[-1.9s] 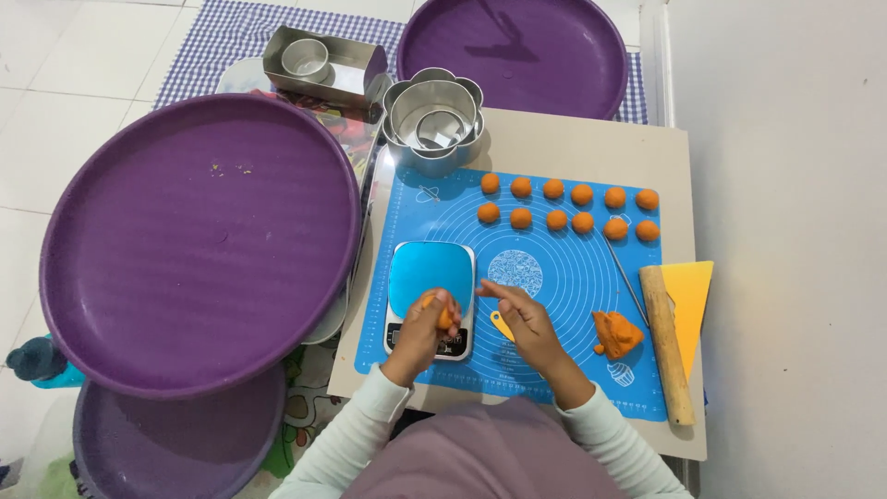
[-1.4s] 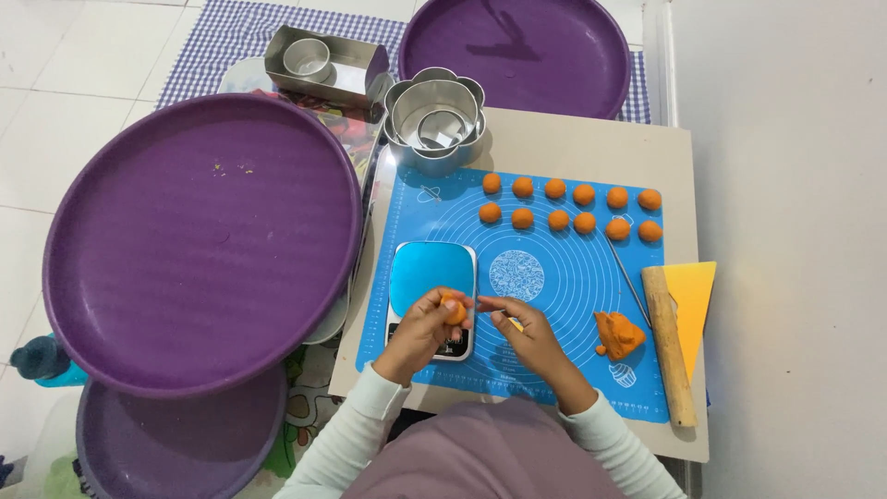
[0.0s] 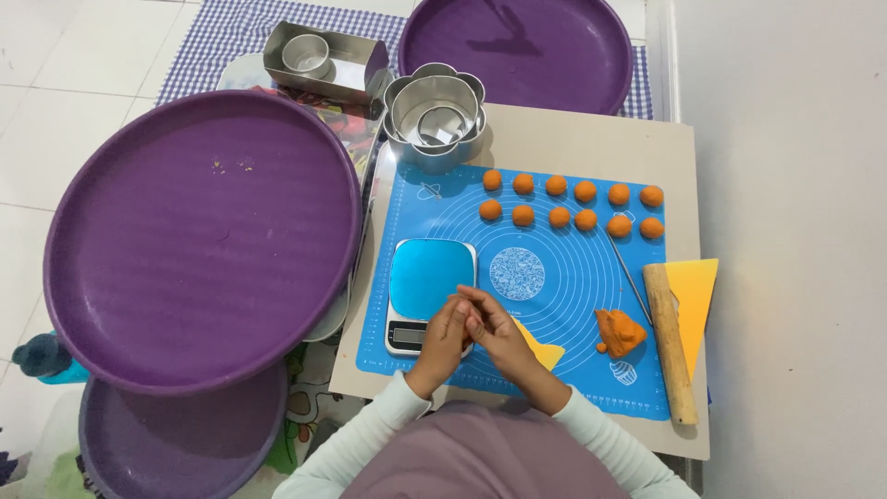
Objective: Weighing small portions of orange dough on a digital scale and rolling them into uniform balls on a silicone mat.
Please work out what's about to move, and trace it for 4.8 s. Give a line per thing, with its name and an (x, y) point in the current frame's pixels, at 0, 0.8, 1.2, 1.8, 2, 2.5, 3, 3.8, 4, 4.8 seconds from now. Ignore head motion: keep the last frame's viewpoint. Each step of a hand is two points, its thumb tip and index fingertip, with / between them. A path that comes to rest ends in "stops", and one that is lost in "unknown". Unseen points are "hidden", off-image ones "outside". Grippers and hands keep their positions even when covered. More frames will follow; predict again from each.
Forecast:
orange dough ball: hidden (418, 291) (427, 285) (433, 280) (433, 280) (433, 280) (433, 280) (458, 280) (493, 304) (489, 312)
left hand: (458, 298)/(474, 323) (406, 269)/(433, 288) (444, 283)/(423, 264) (411, 265)/(404, 259) (378, 269)/(376, 267) (370, 287)/(371, 281) (393, 292)/(389, 283) (461, 278)/(459, 265) (488, 292)/(499, 291) (492, 319)/(504, 297)
right hand: (470, 314)/(459, 288) (569, 299)/(561, 282) (586, 298)/(581, 281) (593, 303)/(587, 287) (598, 302)/(590, 288) (619, 317)/(614, 301) (626, 328)/(619, 314) (553, 296)/(549, 277) (487, 313)/(485, 278) (496, 310)/(478, 271)

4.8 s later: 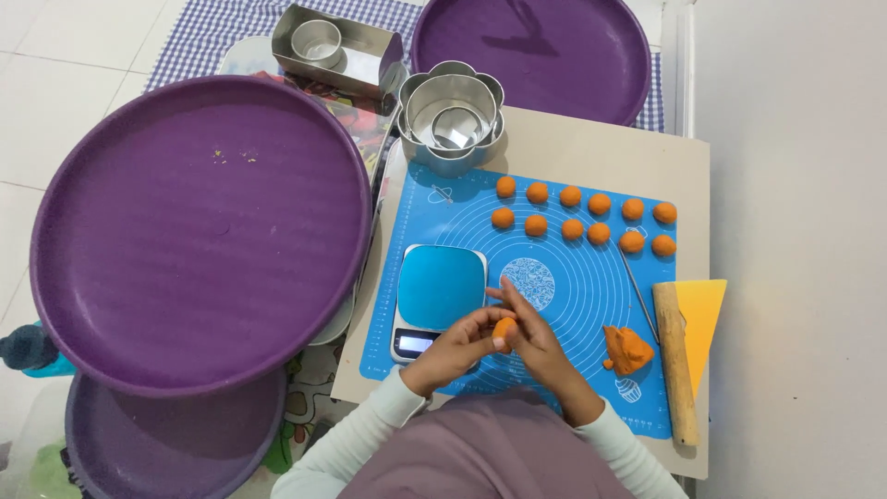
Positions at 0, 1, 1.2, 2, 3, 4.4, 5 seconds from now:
orange dough ball: (504, 331) (474, 312) (494, 317) (489, 317) (498, 332) (471, 332) (461, 317)
left hand: (508, 340)/(520, 317) (475, 303)/(485, 291) (492, 311)/(500, 293) (498, 328)/(484, 283) (507, 330)/(517, 331) (468, 299)/(481, 327) (457, 292)/(469, 308)
right hand: (513, 331)/(493, 286) (466, 342)/(471, 291) (481, 330)/(486, 288) (492, 330)/(494, 304) (496, 324)/(508, 316) (528, 304)/(498, 299) (535, 310)/(523, 301)

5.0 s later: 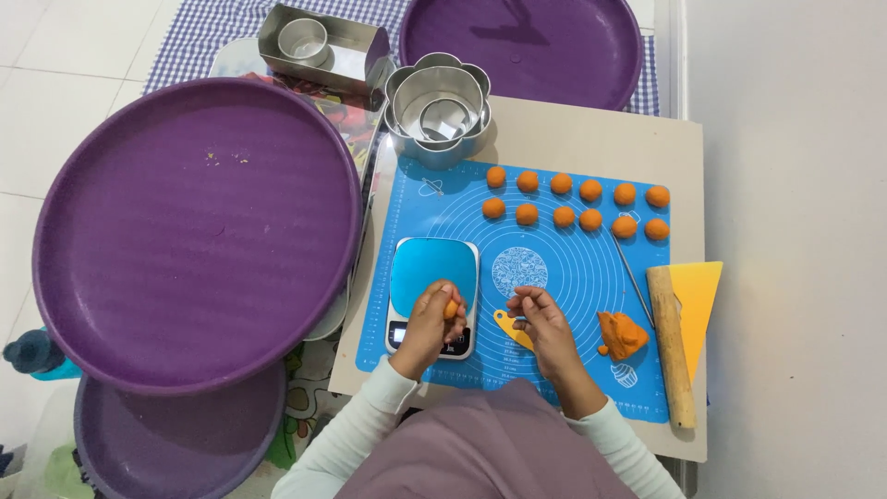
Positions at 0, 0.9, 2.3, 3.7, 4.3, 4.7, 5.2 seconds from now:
orange dough ball: (450, 308) (446, 307) (488, 241) stops
digital scale with blue top: (432, 297) (432, 297) (432, 297) (427, 300) (413, 314) stops
left hand: (447, 283)/(459, 299) (436, 283)/(455, 283) (393, 287)/(395, 272) (413, 276)/(377, 252) (392, 289)/(359, 269) (400, 282)/(369, 259) (432, 291)/(404, 259)
right hand: (526, 299)/(516, 291) (511, 306)/(504, 300) (486, 251)/(483, 230) (463, 298)/(474, 262) (464, 312)/(469, 275) (613, 342)/(635, 320) (619, 340)/(625, 319)

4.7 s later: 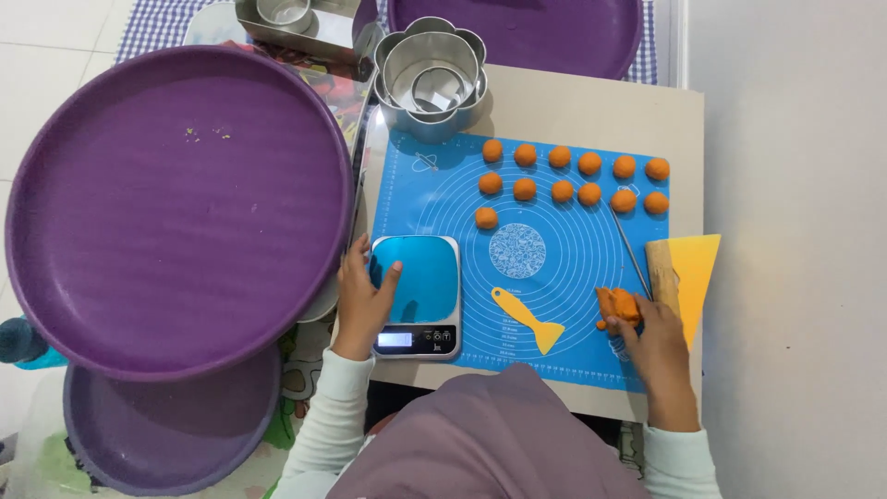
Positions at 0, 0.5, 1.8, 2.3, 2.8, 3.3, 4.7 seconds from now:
irregular orange dough portion: hidden hidden (641, 314) (632, 308) (543, 311) (491, 299) (443, 285)
left hand: (399, 262)/(365, 238) (433, 270)/(402, 237) (626, 321)/(625, 303) (622, 319)/(634, 274) (534, 295)/(554, 286) (483, 280)/(503, 269) (430, 260)/(446, 274)
right hand: (614, 318)/(636, 295) (619, 316)/(625, 295) (634, 308)/(631, 312) (663, 305)/(636, 298) (533, 310)/(533, 286) (494, 287)/(484, 271) (501, 305)/(502, 264)

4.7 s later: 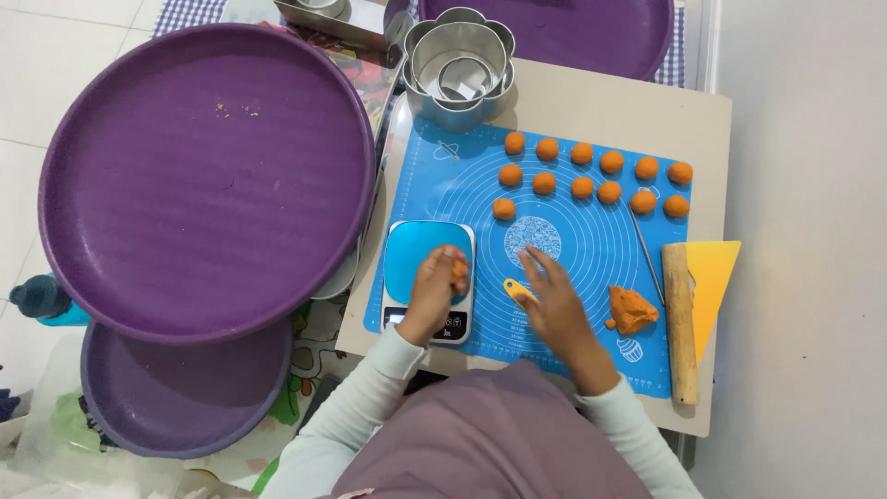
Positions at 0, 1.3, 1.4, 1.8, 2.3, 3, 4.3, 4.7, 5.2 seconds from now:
irregular orange dough portion: (459, 272) (438, 255) (438, 256) (438, 255) (438, 256) (434, 254) stops
left hand: (448, 246)/(462, 261) (452, 263)/(426, 226) (452, 265)/(426, 228) (450, 261)/(418, 230) (427, 249)/(417, 229) (394, 258)/(406, 224) (366, 274)/(371, 261) (351, 275)/(357, 260) (417, 271)/(416, 249)
right hand: (515, 295)/(519, 255) (634, 301)/(638, 296) (636, 301)/(639, 297) (617, 299)/(639, 302) (645, 306)/(646, 299) (667, 314)/(648, 290) (435, 269)/(428, 245) (592, 297)/(607, 272) (623, 310)/(632, 291)

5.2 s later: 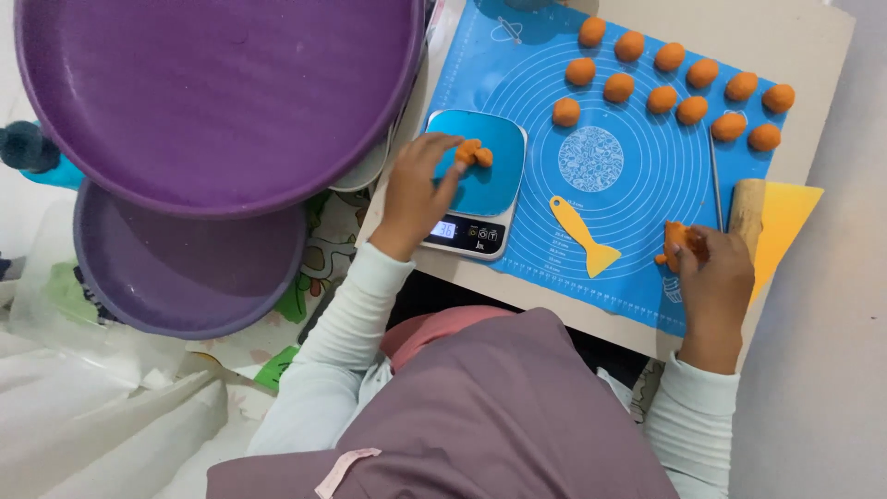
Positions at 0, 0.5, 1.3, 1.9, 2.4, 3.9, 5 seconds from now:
irregular orange dough portion: (473, 154) (472, 148) (498, 206) (492, 201) (505, 230) hidden hidden
left hand: (463, 166)/(464, 141) (477, 158)/(490, 142) (519, 218)/(526, 187) (500, 178)/(508, 174) (523, 212)/(528, 216) (470, 132)/(472, 111) (484, 132)/(482, 114)
right hand: (678, 246)/(693, 226) (604, 232)/(612, 220) (513, 212)/(521, 193) (543, 202)/(543, 203) (515, 218)/(525, 217) (696, 246)/(709, 233) (691, 244)/(720, 224)

